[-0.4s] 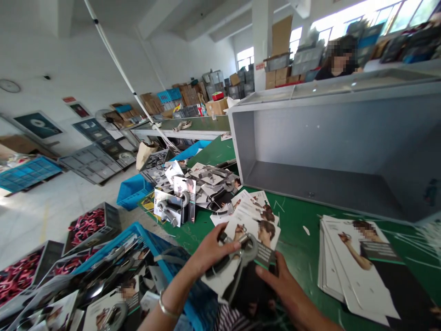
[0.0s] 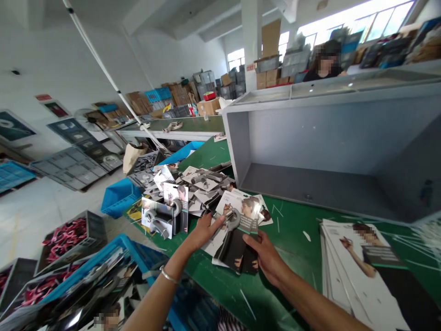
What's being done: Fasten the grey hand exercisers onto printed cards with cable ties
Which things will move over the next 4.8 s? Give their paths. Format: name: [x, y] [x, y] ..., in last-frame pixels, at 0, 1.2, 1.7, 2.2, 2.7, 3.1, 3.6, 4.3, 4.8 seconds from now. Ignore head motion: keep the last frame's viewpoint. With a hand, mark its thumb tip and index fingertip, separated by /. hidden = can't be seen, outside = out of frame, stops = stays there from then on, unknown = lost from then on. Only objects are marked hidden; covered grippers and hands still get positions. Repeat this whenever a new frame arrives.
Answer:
stack of carded grey hand exercisers: [236, 237] hidden [235, 310] outside outside outside outside outside hidden

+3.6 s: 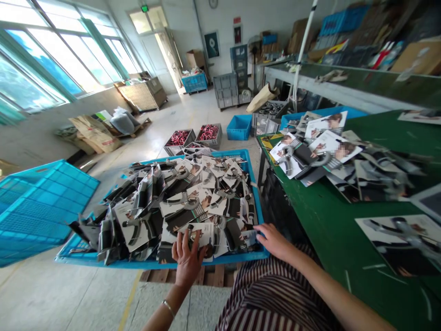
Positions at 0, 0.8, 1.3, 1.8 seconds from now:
grey hand exerciser on printed card: [403, 241] [403, 241] [397, 240] [347, 238]
left hand: [202, 244]/[199, 231] [209, 242]/[209, 225] [290, 174]/[290, 166] [292, 159]/[287, 155]
right hand: [259, 235]/[253, 230] [349, 303]/[329, 278] [400, 243]/[411, 241] [368, 237]/[368, 237]

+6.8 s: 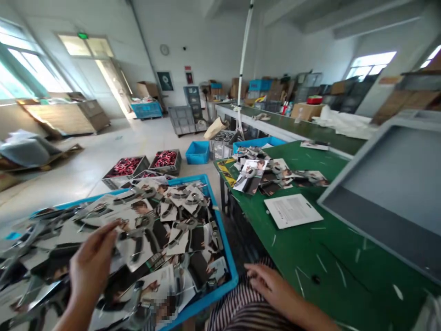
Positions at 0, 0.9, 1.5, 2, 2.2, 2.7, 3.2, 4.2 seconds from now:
white-backed card with hand exerciser: [293, 211] [292, 201] [293, 183] [299, 197] [298, 202] [204, 215] hidden hidden
stack of carded grey hand exercisers: [249, 177] [261, 165] [274, 173] [284, 191] [280, 197] [185, 210] [179, 226] hidden
grey hand exerciser on printed card: hidden hidden hidden hidden hidden [262, 213] [262, 213] [287, 209]
right hand: [253, 279]/[246, 267] [302, 205]/[300, 208] [292, 181]/[297, 177] [301, 195]/[302, 189] [301, 201]/[301, 192] [209, 222]/[215, 203] [215, 262]/[207, 246] [296, 226]/[287, 213]

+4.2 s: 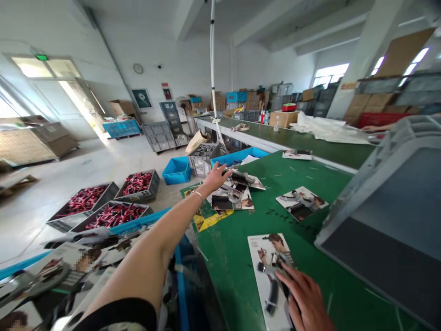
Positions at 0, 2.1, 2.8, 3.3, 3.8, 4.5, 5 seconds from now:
grey hand exerciser on printed card: [274, 276] outside stops
grey hand exerciser on printed card: hidden outside [310, 287] [317, 283] outside outside outside
grey hand exerciser on printed card: hidden [233, 251] [244, 255] [228, 217] [224, 253] [232, 266] [233, 259]
left hand: [230, 174]/[228, 166] [222, 249]/[224, 251] [237, 255]/[238, 263] [222, 223]/[220, 227] [208, 288]/[209, 286] [231, 283]/[234, 280] outside
right hand: [293, 297]/[277, 274] outside/[402, 329] [324, 296]/[314, 299] [336, 306]/[324, 295] outside outside outside

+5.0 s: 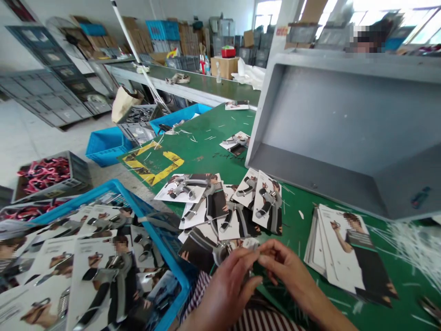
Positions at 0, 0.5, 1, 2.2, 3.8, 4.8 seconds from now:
bunch of carded grey hand exercisers: [234, 219] [234, 219] [220, 205] [232, 207] [280, 243] [246, 215]
left hand: [252, 276]/[256, 252] [170, 211]/[170, 207] [177, 196]/[181, 197] unknown
right hand: [261, 255]/[261, 255] [296, 224]/[296, 222] [223, 223]/[206, 203] [249, 234]/[242, 216] [279, 259]/[279, 245] [249, 270]/[239, 250]

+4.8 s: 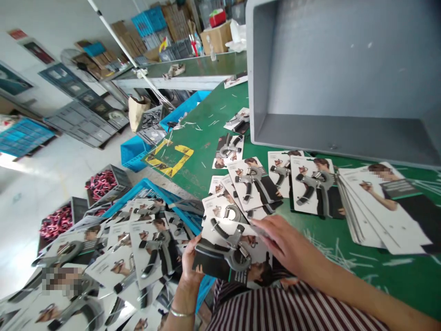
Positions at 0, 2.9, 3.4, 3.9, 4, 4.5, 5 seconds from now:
bunch of carded grey hand exercisers: [254, 187] outside outside [55, 329] [63, 327] stops
grey hand exerciser on printed card: [224, 241] outside outside outside outside outside hidden
right hand: [262, 233]/[250, 217] outside [72, 327]/outside outside/[46, 325] [86, 325]/[51, 319] outside [211, 257]/[203, 254]

